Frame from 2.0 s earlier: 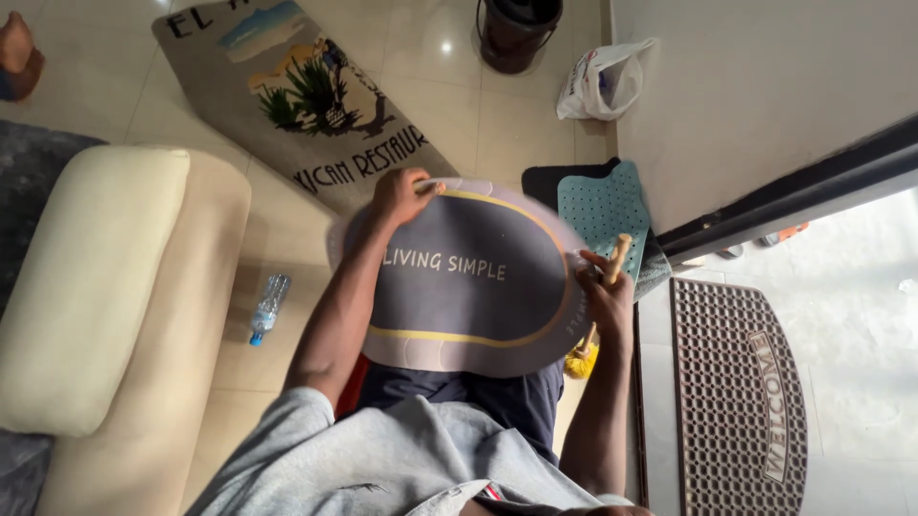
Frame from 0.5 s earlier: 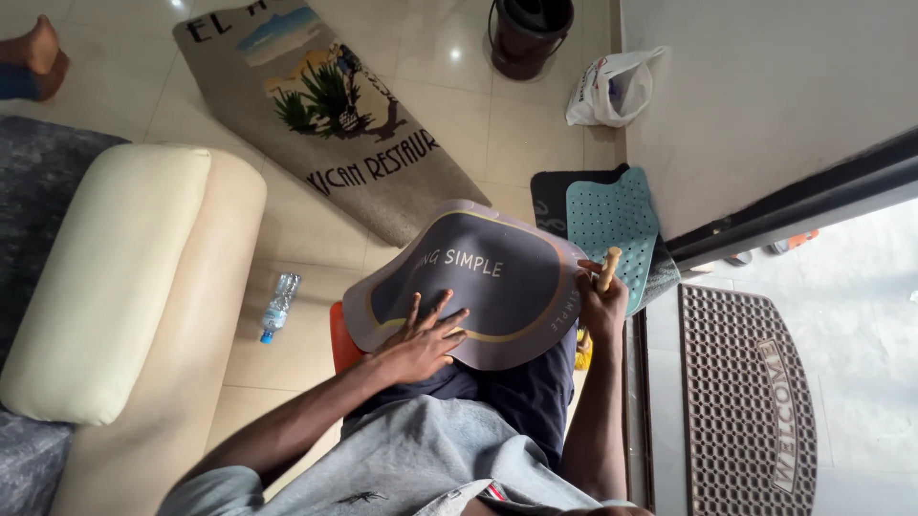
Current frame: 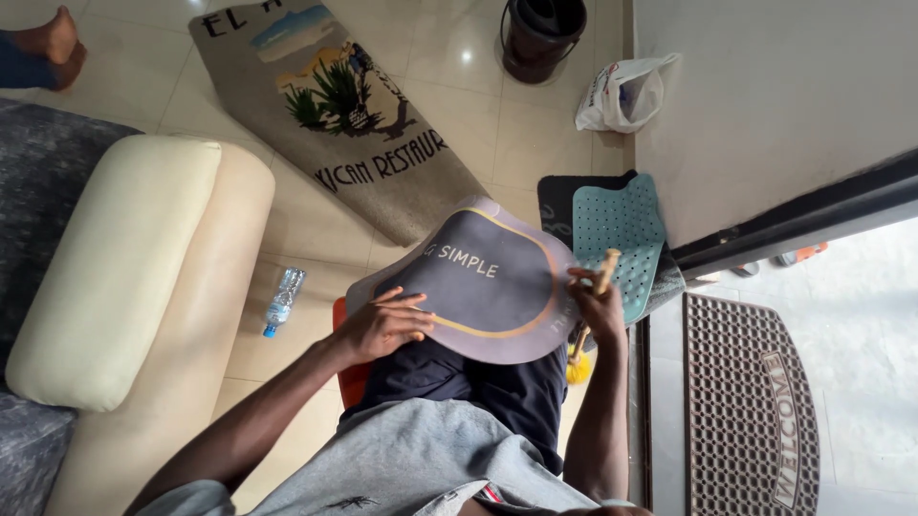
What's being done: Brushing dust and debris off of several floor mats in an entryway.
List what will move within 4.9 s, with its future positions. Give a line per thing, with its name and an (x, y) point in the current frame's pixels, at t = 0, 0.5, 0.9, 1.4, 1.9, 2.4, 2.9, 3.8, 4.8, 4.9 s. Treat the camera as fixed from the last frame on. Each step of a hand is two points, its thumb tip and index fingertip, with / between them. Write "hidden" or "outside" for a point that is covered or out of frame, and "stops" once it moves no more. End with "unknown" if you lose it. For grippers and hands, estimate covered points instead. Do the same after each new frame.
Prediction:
gray oval Living Simple mat: (462, 281) (461, 282) (455, 287) (448, 284) (440, 279) (449, 284) (457, 280) (468, 283) (461, 283) (460, 284)
yellow brush with wooden handle: (591, 318) (602, 315) (650, 304) (499, 275) (535, 262) (527, 293) (518, 284) (548, 264) (549, 272) (567, 279)
left hand: (418, 342)/(428, 333) (477, 285)/(455, 239) (467, 235)/(454, 219) (472, 243)/(462, 229) (518, 340)/(515, 324) (530, 344)/(525, 332) (549, 370)/(565, 350) (563, 346)/(577, 325) (559, 348)/(557, 341) (556, 351)/(552, 334)
right hand: (574, 282)/(573, 272) (571, 278)/(580, 265) (677, 319)/(650, 305) (466, 281)/(487, 294) (516, 261)/(524, 275) (500, 305)/(507, 296) (487, 307)/(500, 306) (562, 283)/(575, 301) (523, 278)/(538, 296) (546, 271)/(556, 286)

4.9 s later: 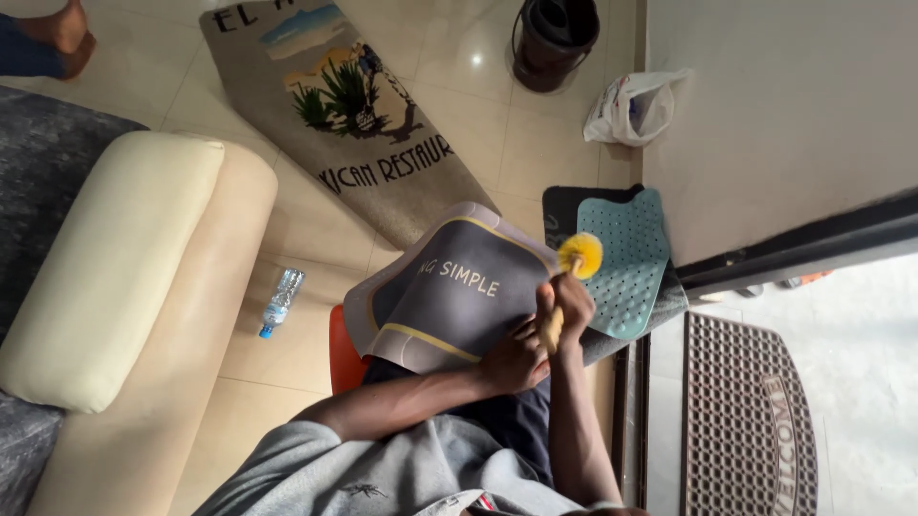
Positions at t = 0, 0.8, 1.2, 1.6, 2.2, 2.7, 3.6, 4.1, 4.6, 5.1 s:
yellow brush with wooden handle: (564, 291) (539, 315) (519, 289) (523, 305) (532, 306) (514, 310) (505, 331) (493, 346) (501, 334) (504, 338)
left hand: (551, 362)/(548, 345) (480, 257)/(472, 239) (493, 248)/(490, 225) (486, 247)/(487, 227) (491, 241)/(491, 240) (492, 244)/(491, 243) (495, 246)/(490, 244) (489, 241)/(490, 241) (489, 245)/(490, 241) (487, 243)/(484, 232)
right hand: (543, 282)/(553, 297) (521, 320)/(529, 338) (496, 285)/(502, 309) (499, 303)/(513, 326) (513, 294)/(522, 318) (486, 305)/(507, 332) (474, 326)/(495, 346) (464, 345)/(488, 368) (468, 335)/(489, 358) (458, 352)/(477, 365)

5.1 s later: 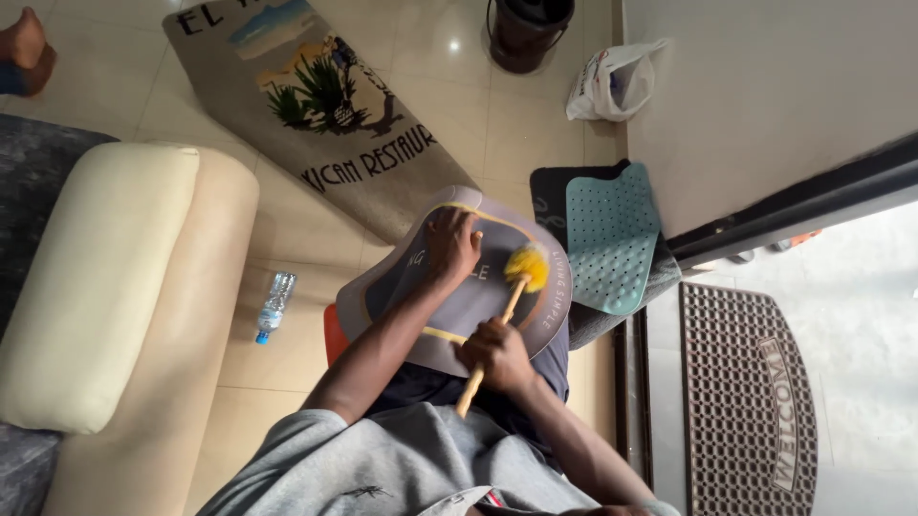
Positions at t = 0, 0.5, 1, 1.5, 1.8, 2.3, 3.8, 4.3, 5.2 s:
yellow brush with wooden handle: (501, 327) (531, 294) (536, 295) (537, 296) (542, 291) (507, 315) (521, 263) (516, 240) (518, 256)
left hand: (478, 233)/(476, 222) (487, 225)/(460, 195) (479, 209)/(462, 210) (484, 210)/(467, 190) (490, 232)/(476, 205) (488, 243)/(475, 205) (445, 207)/(449, 222) (444, 207)/(451, 227) (490, 260)/(468, 209)
right hand: (456, 344)/(475, 355) (483, 283)/(499, 300) (488, 282)/(504, 298) (492, 277)/(505, 295) (499, 274)/(513, 295) (461, 317)/(485, 342) (484, 267)/(505, 285) (487, 237)/(510, 252) (487, 260)/(499, 270)

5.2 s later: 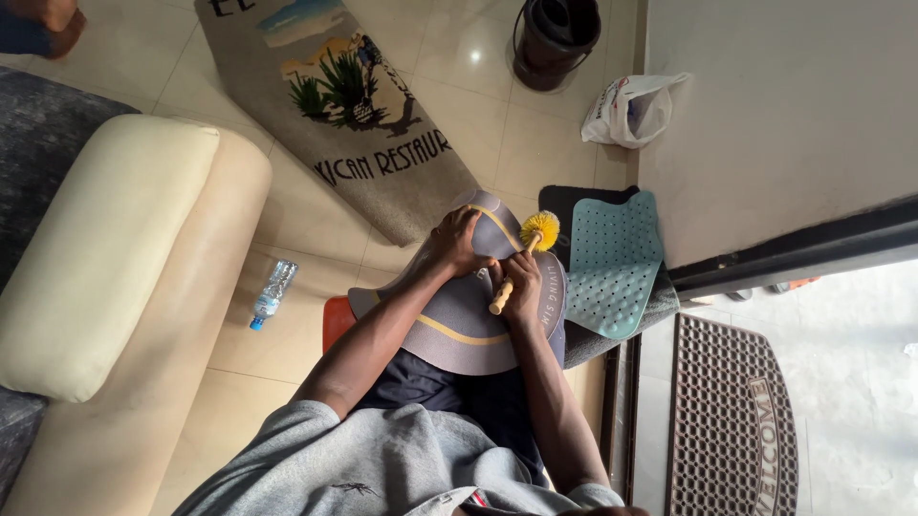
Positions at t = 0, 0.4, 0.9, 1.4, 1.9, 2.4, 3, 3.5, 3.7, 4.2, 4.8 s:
yellow brush with wooden handle: (524, 261) (522, 263) (520, 264) (493, 295) (501, 256) (503, 289) (510, 251) (523, 263) (551, 252) (493, 290) (510, 290)
left hand: (494, 263)/(477, 210) (492, 257)/(475, 209) (497, 249)/(487, 201) (480, 215)/(480, 196) stops
right hand: (491, 262)/(503, 273) (489, 264)/(500, 275) (486, 266)/(501, 280) (466, 294)/(480, 306) (475, 250)/(491, 266) (486, 278)/(496, 294) (490, 247)/(495, 255) (478, 271)/(484, 259) (503, 252)/(512, 237) (462, 298)/(461, 286) (476, 298)/(473, 282)

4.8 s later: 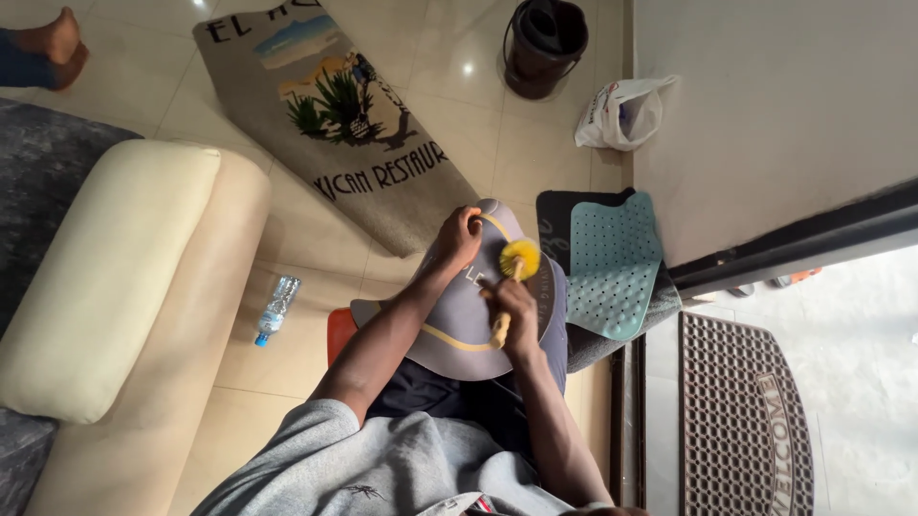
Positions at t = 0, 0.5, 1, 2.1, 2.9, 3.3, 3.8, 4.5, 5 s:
yellow brush with wooden handle: (511, 291) (512, 306) (525, 302) (502, 324) (495, 325) (511, 324) (521, 326) (516, 328) (562, 321)
right hand: (477, 300)/(473, 285) (482, 317)/(476, 300) (483, 324)/(478, 309) (463, 330)/(469, 316) (454, 325)/(461, 312) (469, 330)/(473, 318) (481, 333)/(489, 317) (477, 322)/(483, 315) (527, 309)/(532, 302)

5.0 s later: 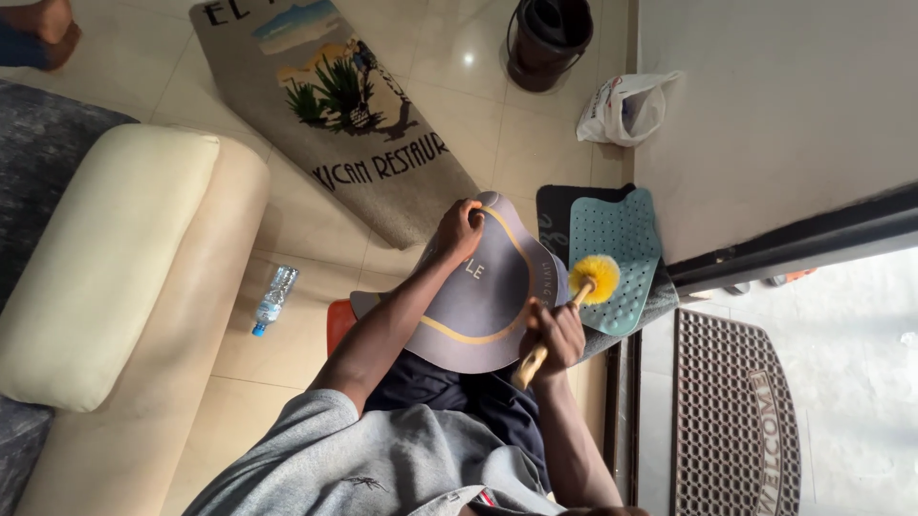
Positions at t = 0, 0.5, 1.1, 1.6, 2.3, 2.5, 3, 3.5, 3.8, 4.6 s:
yellow brush with wooden handle: (564, 318) (522, 304) (553, 293) (579, 292) (547, 301) (498, 344) (500, 340) (537, 293) (533, 287) (559, 299)
left hand: (481, 214)/(478, 205) (481, 213)/(477, 204) (487, 219)/(466, 203) (486, 218)/(467, 201) (483, 217)/(467, 204) (480, 217)/(465, 203) (482, 217)/(467, 203) (487, 220)/(474, 198) (496, 231)/(489, 201) (517, 230)/(507, 208)
right hand: (529, 306)/(534, 298) (483, 311)/(481, 299) (503, 285)/(503, 282) (537, 279)/(541, 268) (496, 307)/(495, 300) (466, 364)/(480, 366) (460, 361)/(475, 357) (483, 299)/(504, 309) (469, 305)/(487, 309) (508, 289)/(513, 288)

